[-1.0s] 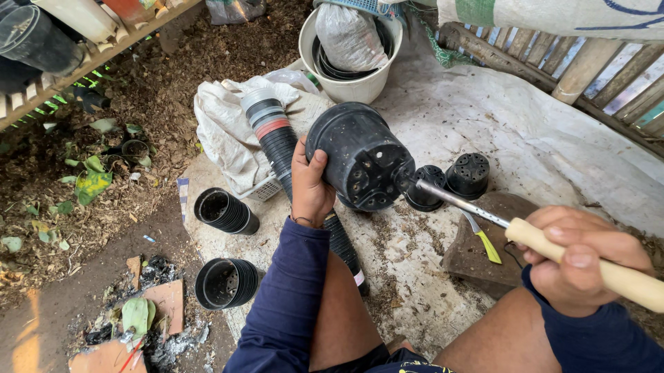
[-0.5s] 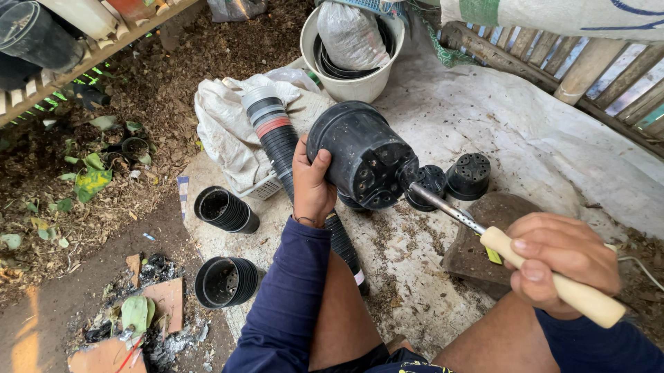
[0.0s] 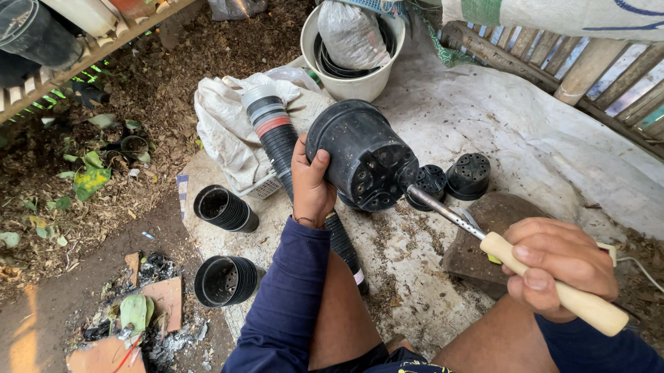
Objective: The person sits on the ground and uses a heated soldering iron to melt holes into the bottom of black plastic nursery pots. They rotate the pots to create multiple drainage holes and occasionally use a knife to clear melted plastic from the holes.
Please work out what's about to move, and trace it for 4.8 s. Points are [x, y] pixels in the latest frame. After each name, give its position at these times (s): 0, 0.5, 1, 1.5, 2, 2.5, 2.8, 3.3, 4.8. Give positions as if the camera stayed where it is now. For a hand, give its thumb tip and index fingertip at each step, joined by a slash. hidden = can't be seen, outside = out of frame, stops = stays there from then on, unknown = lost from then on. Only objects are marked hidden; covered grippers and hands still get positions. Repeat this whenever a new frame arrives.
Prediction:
soldering iron with wooden handle: [508, 253] [511, 252] [514, 248] [511, 252] [541, 252] [517, 249] [540, 252] [502, 261] [496, 253]
right hand: [518, 268]/[526, 248] [523, 267]/[534, 250] [534, 261]/[545, 251] [526, 263]/[532, 250] [542, 274]/[570, 273] [525, 265]/[544, 251] [539, 270]/[575, 270] [509, 270]/[520, 254] [510, 260]/[514, 249]

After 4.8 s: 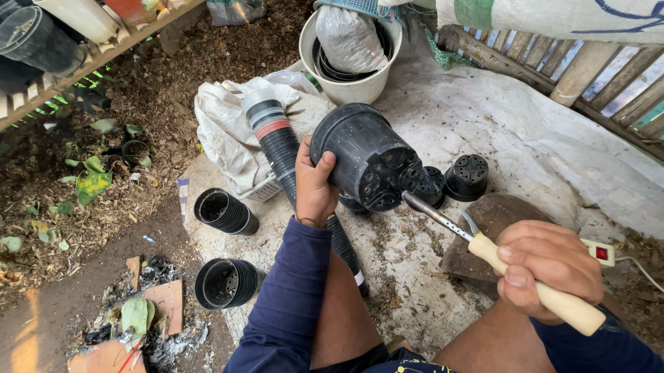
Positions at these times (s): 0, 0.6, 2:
soldering iron with wooden handle: [494, 255] [495, 255] [518, 259]
right hand: [508, 262]/[512, 252] [508, 262]/[510, 251] [535, 273]/[541, 254]

